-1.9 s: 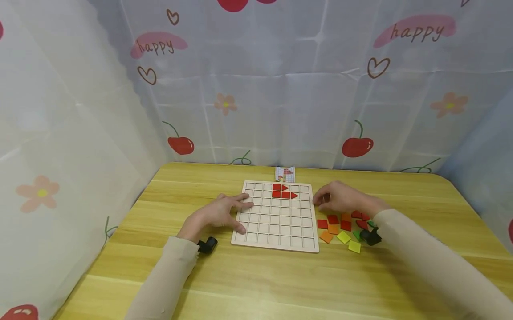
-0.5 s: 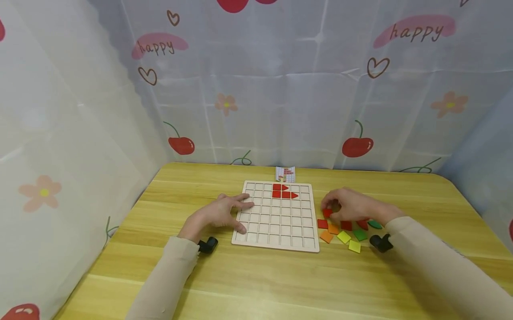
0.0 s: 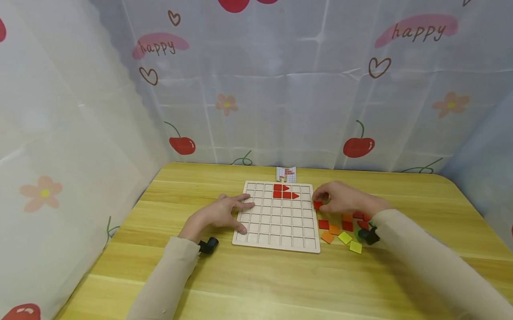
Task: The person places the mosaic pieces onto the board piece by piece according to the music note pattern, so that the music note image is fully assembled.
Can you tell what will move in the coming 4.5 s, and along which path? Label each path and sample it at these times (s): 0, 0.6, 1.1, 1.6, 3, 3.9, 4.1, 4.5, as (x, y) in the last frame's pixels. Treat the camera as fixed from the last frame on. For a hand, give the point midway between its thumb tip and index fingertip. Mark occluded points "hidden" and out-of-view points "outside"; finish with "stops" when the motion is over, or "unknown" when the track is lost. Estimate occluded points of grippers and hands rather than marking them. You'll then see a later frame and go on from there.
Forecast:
red square tile: (317, 205) (297, 198) (286, 200) (278, 201) stops
right hand: (319, 206) (298, 201) (288, 201) (280, 203) (284, 205) (314, 216) (318, 220) (322, 220)

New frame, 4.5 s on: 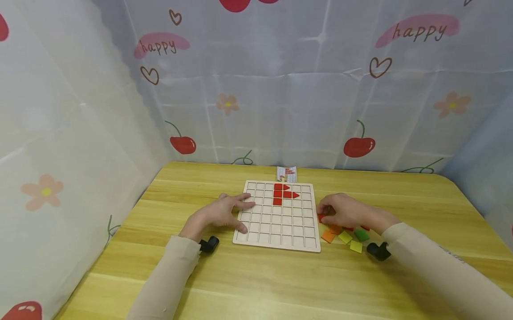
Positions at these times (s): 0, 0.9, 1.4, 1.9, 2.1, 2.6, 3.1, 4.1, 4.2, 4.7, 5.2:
red square tile: (321, 218) (319, 208) (296, 200) (288, 200) stops
right hand: (322, 219) (319, 210) (297, 201) (289, 201) (287, 202) (290, 202) (315, 204) (346, 224) (347, 225) stops

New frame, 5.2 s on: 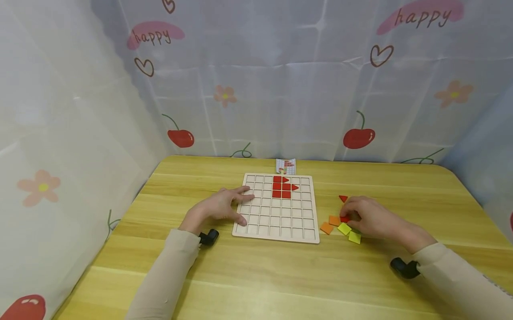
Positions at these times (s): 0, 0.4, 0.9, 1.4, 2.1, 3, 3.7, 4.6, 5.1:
red square tile: (345, 219) (344, 218) (343, 217) (327, 203) (301, 196) (296, 195) stops
right hand: (345, 221) (346, 221) (345, 219) (328, 205) (303, 197) (302, 195) (339, 197) (342, 198) (335, 194)

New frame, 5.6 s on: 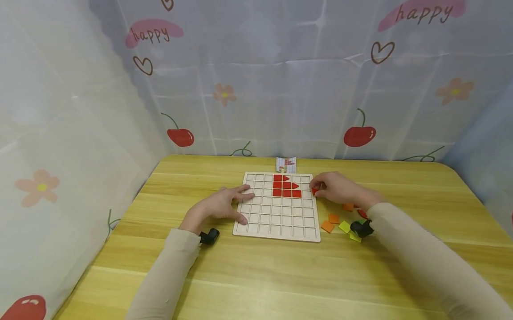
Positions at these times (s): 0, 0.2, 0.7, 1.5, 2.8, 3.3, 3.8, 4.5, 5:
red triangle tile: (315, 191) (309, 192) (306, 194) stops
orange square tile: (349, 207) (349, 207) (349, 207) (349, 207) (344, 206) (324, 199) (294, 199) (279, 201) (276, 202)
right hand: (314, 192) (309, 194) (307, 194) (324, 195) (344, 206) (324, 200) (295, 200) (282, 202) (279, 203)

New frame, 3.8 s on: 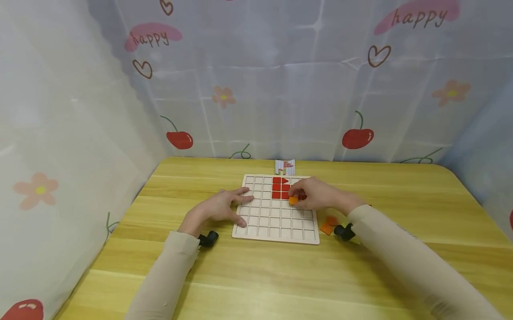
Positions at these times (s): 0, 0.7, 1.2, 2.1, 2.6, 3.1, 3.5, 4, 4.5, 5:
orange square tile: (293, 201) (278, 203) stops
green square tile: (360, 227) (360, 227) (360, 227) (360, 227) (360, 227) (360, 227) (360, 227) (360, 227) (345, 216) (320, 207)
right hand: (294, 202) (281, 204) (278, 205) (304, 207) (329, 212) (350, 220) (361, 226) (360, 227) (346, 216) (321, 208)

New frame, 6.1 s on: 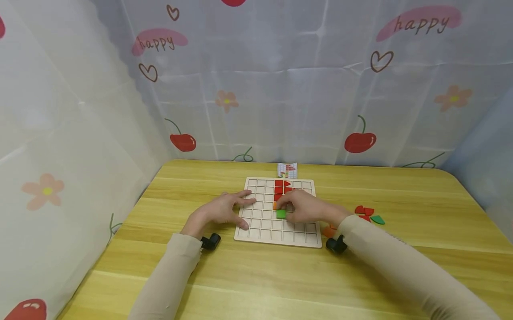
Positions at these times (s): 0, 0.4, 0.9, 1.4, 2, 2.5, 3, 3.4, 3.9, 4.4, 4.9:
orange square tile: (335, 224) (335, 224) (335, 224) (335, 224) (334, 224) (333, 221) (332, 219) (332, 219) (319, 211) (291, 213) (276, 222)
right hand: (284, 214) (280, 215) (287, 214) (310, 217) (332, 223) (332, 222) (331, 221) (331, 219) (318, 213) (292, 216) (278, 224)

